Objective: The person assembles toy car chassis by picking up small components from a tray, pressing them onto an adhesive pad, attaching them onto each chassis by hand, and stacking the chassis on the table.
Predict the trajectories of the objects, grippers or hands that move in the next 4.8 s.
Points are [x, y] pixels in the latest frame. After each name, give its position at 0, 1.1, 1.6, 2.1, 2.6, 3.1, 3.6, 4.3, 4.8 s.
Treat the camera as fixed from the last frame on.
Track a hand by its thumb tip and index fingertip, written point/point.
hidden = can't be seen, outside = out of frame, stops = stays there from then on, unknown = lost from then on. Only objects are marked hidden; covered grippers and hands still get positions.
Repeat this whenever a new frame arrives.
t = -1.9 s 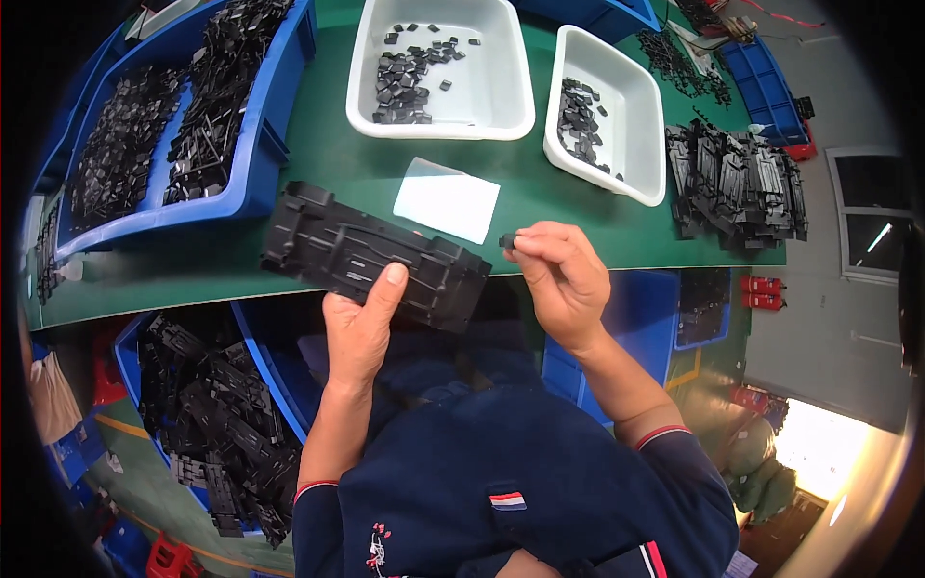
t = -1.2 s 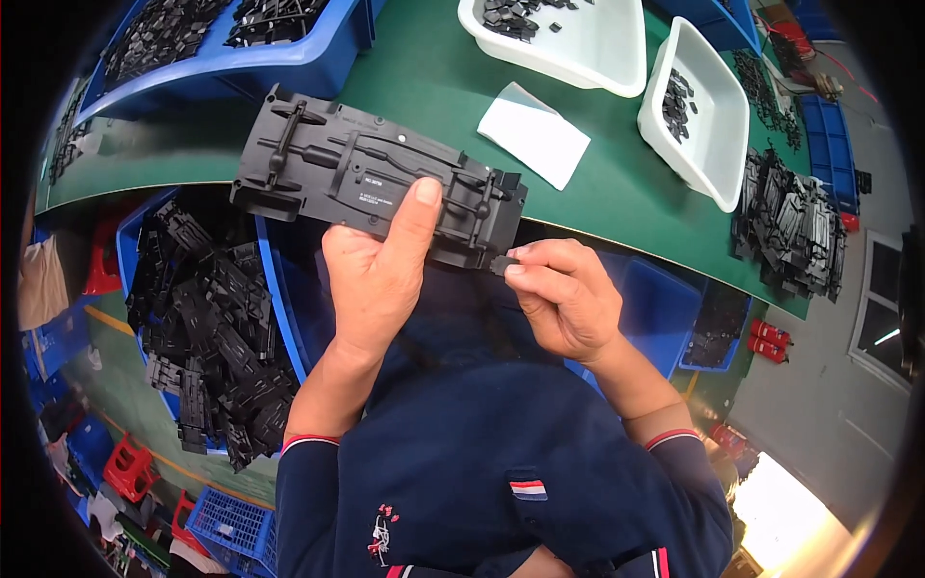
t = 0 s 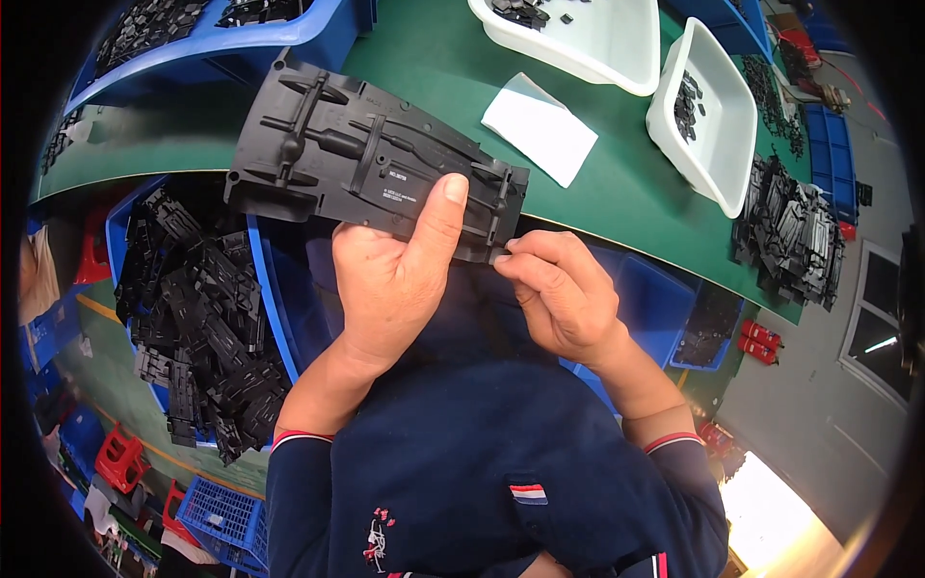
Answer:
black toy car chassis: [379, 162] [441, 139] [447, 141] [471, 143] [468, 144] [469, 142] [468, 178] [480, 228] [486, 229]
small black plastic component: [565, 19] [565, 19] [596, 13] [576, 143] [564, 140] [587, 128] [591, 203] [547, 201] [541, 199]
left hand: [453, 185]/[457, 179] [470, 157]/[478, 161] [486, 164]/[494, 155] [510, 165]/[505, 139] [510, 165]/[504, 142] [507, 158]/[514, 162] [503, 204]/[511, 201] [525, 280]/[529, 258] [525, 280]/[520, 270]
right hand: [517, 274]/[511, 257] [592, 24]/[595, 17] [611, 27]/[608, 26] [586, 147]/[583, 138] [571, 144]/[571, 132] [595, 142]/[596, 134] [587, 216]/[601, 211] [552, 219]/[560, 210] [550, 223]/[556, 207]

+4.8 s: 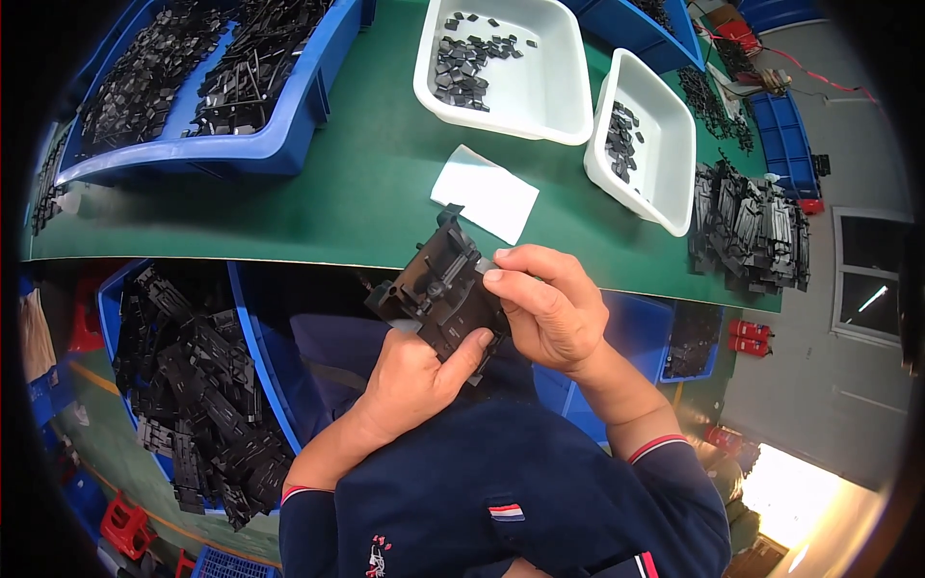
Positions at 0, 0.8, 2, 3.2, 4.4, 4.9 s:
black toy car chassis: [445, 296] [450, 290] [432, 227] stops
small black plastic component: hidden hidden hidden [517, 81] [523, 202] [514, 207]
left hand: [485, 336]/[480, 328] [484, 329]/[478, 319] [465, 248]/[470, 220] [462, 238]/[473, 237] [467, 242]/[462, 213] [466, 242]/[462, 213]
right hand: [498, 284]/[496, 273] [502, 280]/[496, 271] [510, 90]/[512, 85] [529, 87]/[530, 86] [537, 215]/[534, 199] [539, 221]/[526, 206]

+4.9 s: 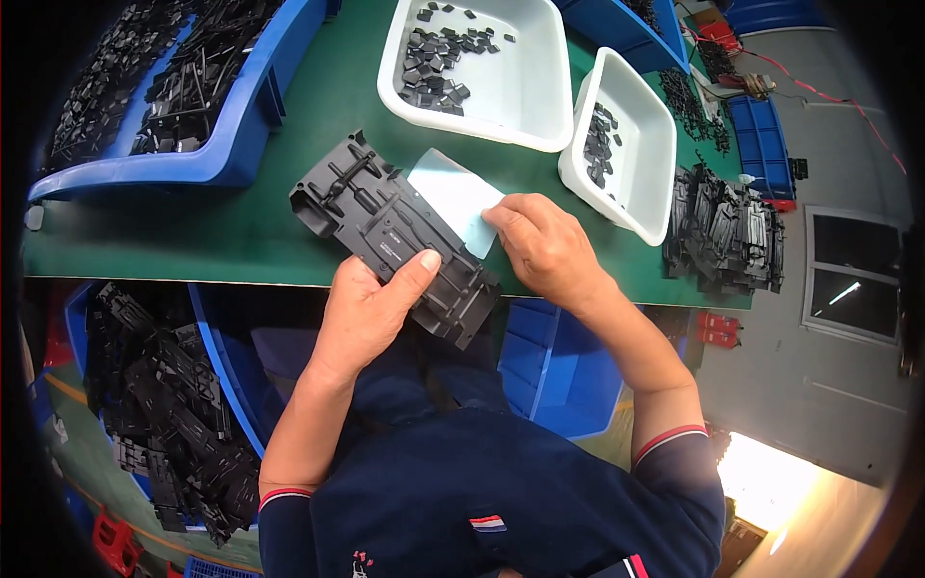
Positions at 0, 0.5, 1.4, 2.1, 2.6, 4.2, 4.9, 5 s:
black toy car chassis: [395, 240] [394, 238] [396, 248] [396, 248] [397, 246] [345, 323] [352, 326] [353, 325]
small black plastic component: [484, 215] [492, 214] [509, 211] [512, 218] [514, 223] [360, 389] [360, 397] [360, 397]
left hand: [433, 259]/[428, 224] [430, 247]/[439, 249] [442, 273]/[442, 259] [442, 270]/[442, 262] [442, 269]/[442, 258] [418, 398]/[411, 401] [407, 396]/[403, 403] [407, 394]/[403, 401]
right hand: [510, 231]/[498, 215] [519, 230]/[508, 218] [522, 221]/[519, 207] [511, 227]/[497, 216] [528, 233]/[524, 222] [373, 393]/[365, 373] [376, 401]/[369, 383] [376, 401]/[369, 383]

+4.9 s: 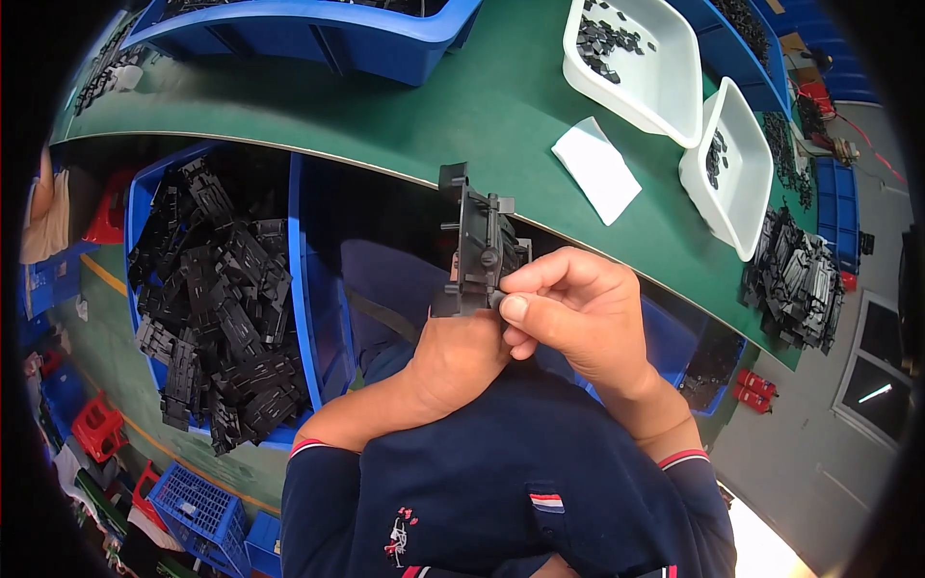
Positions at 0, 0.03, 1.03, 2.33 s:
left hand: [511, 329]/[506, 334] [511, 328]/[507, 333] [502, 314]/[489, 241] [540, 312]/[538, 279]
right hand: [514, 303]/[508, 287] [514, 304]/[508, 287] [514, 304]/[507, 296] [560, 278]/[567, 251]

